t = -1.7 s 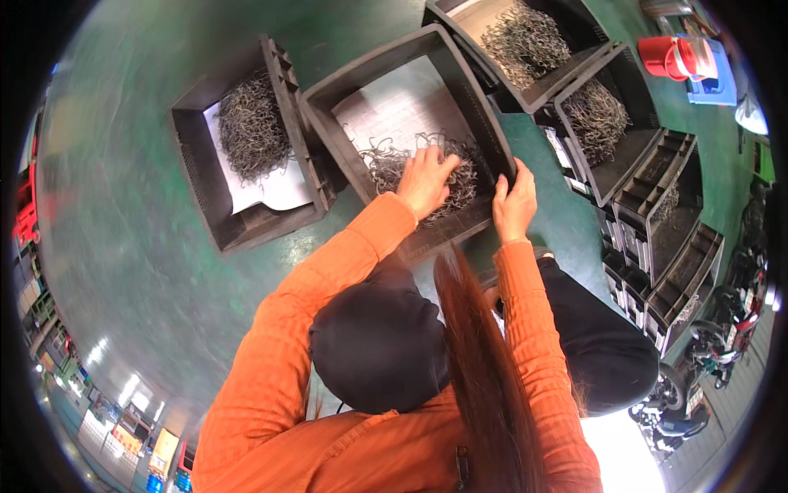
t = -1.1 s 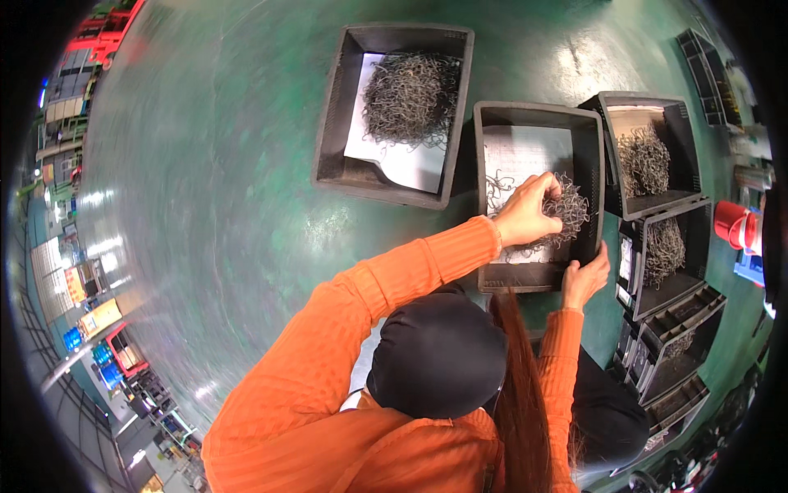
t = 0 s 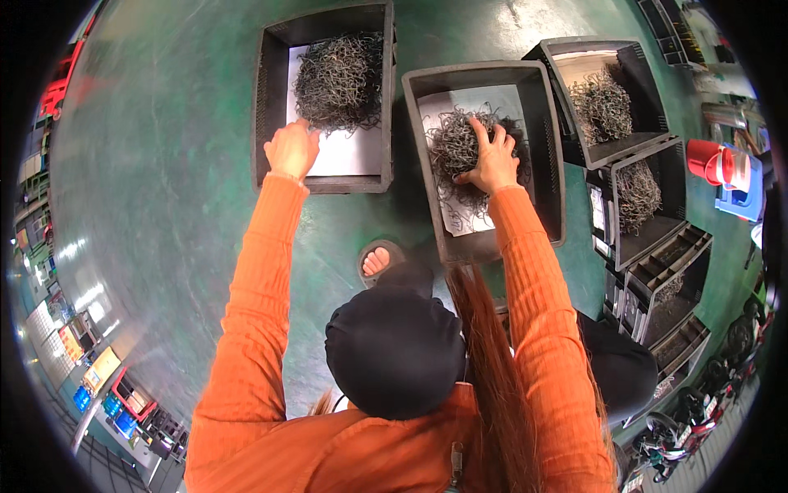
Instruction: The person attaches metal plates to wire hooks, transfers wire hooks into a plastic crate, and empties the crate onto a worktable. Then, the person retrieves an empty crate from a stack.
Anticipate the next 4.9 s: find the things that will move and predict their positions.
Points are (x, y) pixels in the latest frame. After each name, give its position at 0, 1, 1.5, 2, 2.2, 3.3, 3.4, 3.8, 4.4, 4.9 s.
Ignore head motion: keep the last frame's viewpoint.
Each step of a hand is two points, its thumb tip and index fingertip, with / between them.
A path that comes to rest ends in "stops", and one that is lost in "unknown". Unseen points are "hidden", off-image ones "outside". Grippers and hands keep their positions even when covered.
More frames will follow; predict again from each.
dark plastic crate with white paper liner and wire hooks: (325, 99) (331, 109) (315, 126) (324, 131) stops
dark plastic crate with white paper liner: (483, 160) (483, 160) (483, 160) (483, 160) (492, 155) (218, 7) (214, 17) outside (227, 10) (294, 3)
tangled bundle of wire hooks: (474, 154) (515, 118) (352, 63) (325, 110) (325, 110) hidden hidden hidden hidden hidden
left hand: (316, 133)/(305, 129) (408, 187)/(398, 159) (415, 186)/(406, 159) (412, 176)/(404, 142) (469, 156)/(472, 129) outside (210, 15)/outside outside outside outside
right hand: (463, 183)/(476, 119) (518, 128)/(534, 78) (313, 76)/(341, 12) (548, 173)/(566, 164) (553, 191)/(553, 173) outside outside outside outside outside

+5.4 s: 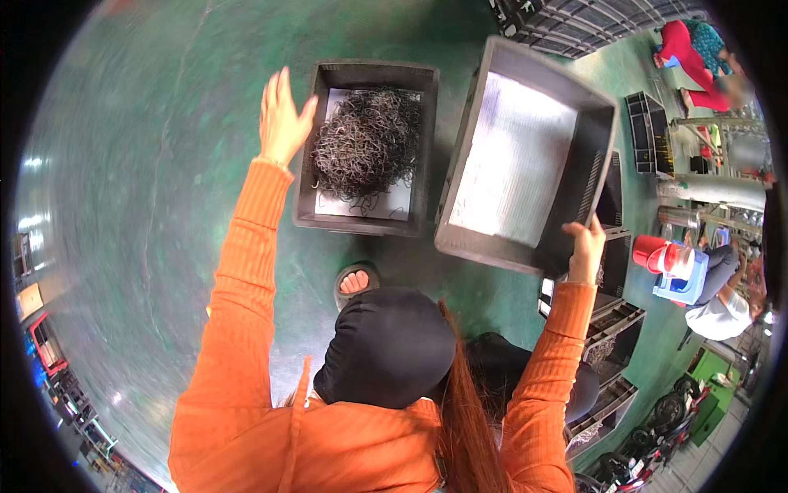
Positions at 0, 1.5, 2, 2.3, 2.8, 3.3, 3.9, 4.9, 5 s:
dark plastic crate with white paper liner and wire hooks: (367, 148) (287, 194) (384, 219) stops
dark plastic crate with white paper liner: (527, 158) (435, 73) (435, 73) (460, 48) (481, 58) stops
dark plastic crate with yellow paint mark: (613, 335) (613, 335) (613, 335) (613, 335) (613, 335) (613, 335) (613, 335) (607, 352) (609, 353)
left hand: (315, 100)/(288, 70) (245, 226)/(237, 213) (413, 138)/(394, 141) (416, 73)/(415, 74) (314, 111)/(299, 83) (238, 204)/(215, 200) (568, 137)/(592, 114) (551, 300)/(555, 291) (567, 319)/(568, 310)
right hand: (567, 223)/(572, 203) (524, 184)/(538, 170) (526, 233)/(549, 216) (549, 288)/(574, 281) (535, 221)/(540, 207) (544, 215)/(566, 207) (551, 329)/(559, 326) (562, 364)/(576, 356) (561, 364)/(575, 357)

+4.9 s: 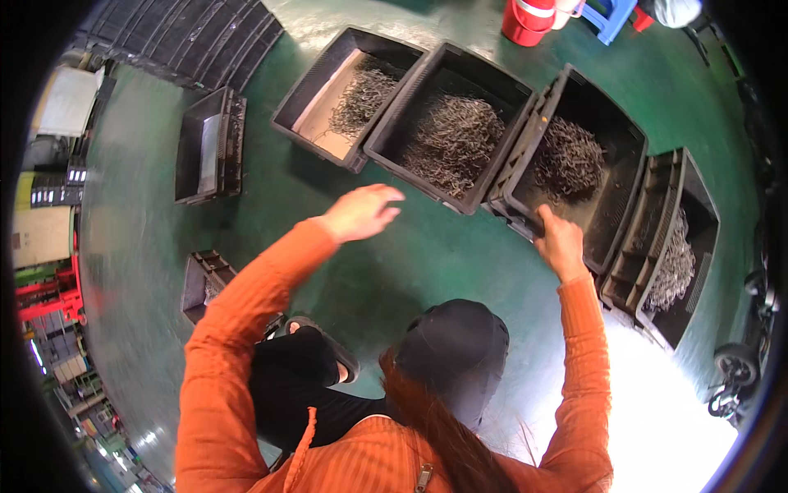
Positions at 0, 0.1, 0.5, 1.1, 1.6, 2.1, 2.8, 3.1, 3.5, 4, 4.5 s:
dark plastic crate with yellow paint mark: (574, 166) (576, 166) (558, 159) (377, 152) (387, 150) (365, 151) (526, 140) (555, 157) (570, 164) (565, 164) (560, 171)
tangled bundle of wire hooks: (568, 160) (568, 160) (563, 162) (387, 136) (393, 133) (373, 135) (518, 97) (557, 119) (579, 131) (584, 143) (626, 146)
left hand: (397, 210)/(401, 196) (445, 204)/(446, 191) (502, 159)/(493, 156) (324, 225)/(312, 192) (326, 217)/(314, 188) (319, 223)/(318, 199) (417, 242)/(417, 145) (441, 247)/(466, 151) (456, 253)/(482, 159) (456, 257)/(481, 160) (479, 236)/(494, 157)
right hand: (541, 238)/(545, 214) (538, 241)/(542, 217) (538, 254)/(537, 225) (416, 225)/(411, 206) (535, 198)/(568, 169) (529, 198)/(551, 171) (527, 161)/(551, 67) (562, 176)/(593, 103) (581, 185)/(610, 143) (591, 186)/(620, 158) (635, 177)/(663, 151)

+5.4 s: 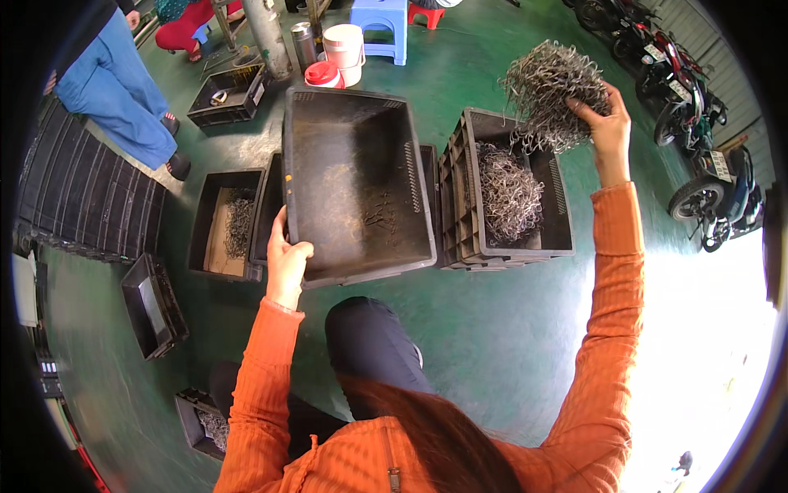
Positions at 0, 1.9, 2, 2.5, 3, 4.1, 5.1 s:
dark plastic crate with yellow paint mark: (357, 185) (587, 115) (524, 85) (233, 240) (151, 324) (139, 319) (138, 311)
tangled bundle of wire hooks: (554, 96) (531, 163) (531, 163) hidden hidden hidden hidden
left hand: (306, 249)/(293, 206) (484, 119)/(539, 103) (410, 106)/(438, 62) (212, 310)/(193, 271) (132, 352)/(139, 341) (162, 363)/(166, 355) (194, 441)/(191, 453)
right hand: (571, 100)/(587, 82) (600, 155)/(603, 145) (571, 103)/(564, 101) (300, 234)/(302, 222) (183, 310)/(184, 308) (157, 297)/(157, 282) (225, 401)/(226, 383)

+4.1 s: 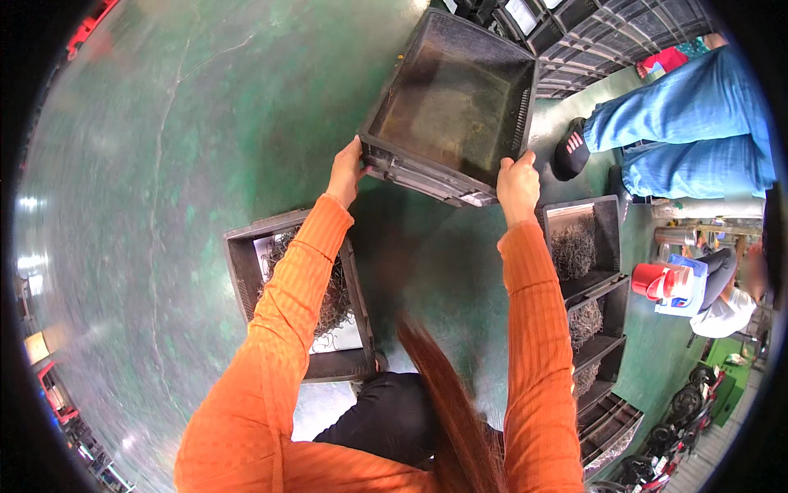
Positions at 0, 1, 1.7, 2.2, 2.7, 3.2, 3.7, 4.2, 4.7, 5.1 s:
dark plastic crate with white paper liner and wire hooks: (314, 302) (314, 302) (470, 329) (627, 300) (594, 240) (595, 254) stops
stack of dark ribbed plastic crates with wire hooks: (608, 434) (608, 434) (608, 434) (608, 434) (608, 434) (608, 434) (585, 434) (586, 437) (569, 448) (568, 450)
left hand: (356, 137)/(370, 139) (239, 235)/(207, 221) (401, 327)/(394, 305) (619, 318)/(631, 285) (562, 346)/(563, 317) (631, 357)/(639, 348) (609, 424)/(595, 407) (609, 437)/(605, 418) (593, 450)/(591, 429) (545, 415)/(546, 410)
right hand: (509, 159)/(527, 156) (379, 313)/(392, 286) (491, 369)/(507, 343) (603, 306)/(598, 312) (598, 268)/(590, 270) (619, 363)/(614, 348) (576, 472)/(571, 462) (564, 463)/(560, 456) (552, 475)/(550, 469) (499, 477)/(497, 469)

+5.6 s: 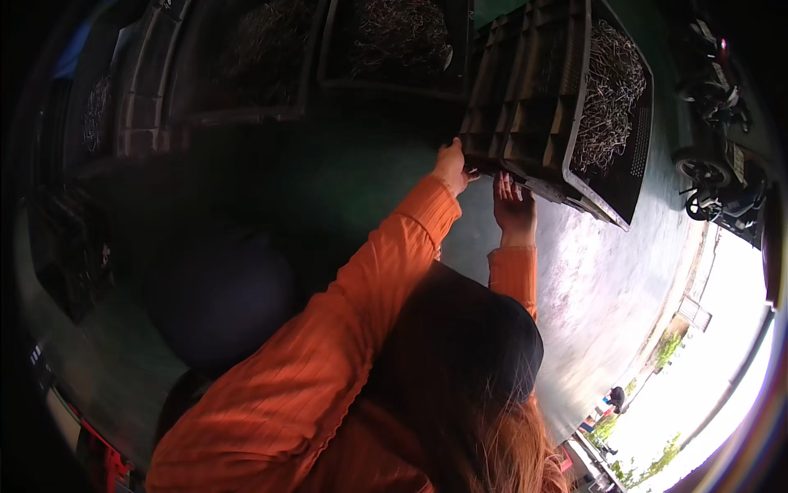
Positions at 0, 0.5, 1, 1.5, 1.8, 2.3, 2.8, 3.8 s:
stack of dark ribbed plastic crates with wire hooks: (560, 108) (559, 113) (558, 109) (575, 106) (586, 101) (555, 100) (578, 79) (574, 45)
left hand: (455, 136)/(466, 141) (459, 135)/(458, 135) (465, 141)/(458, 139) (463, 141)/(456, 137) (467, 144)/(462, 140) (459, 137)/(454, 137) (455, 148)/(474, 146) (388, 149)/(390, 146)
right hand: (529, 182)/(514, 173) (557, 186)/(541, 172) (561, 187)/(548, 167) (608, 178)/(592, 166) (621, 177)/(603, 168) (570, 189)/(554, 170) (577, 196)/(562, 166) (552, 138)/(541, 124)

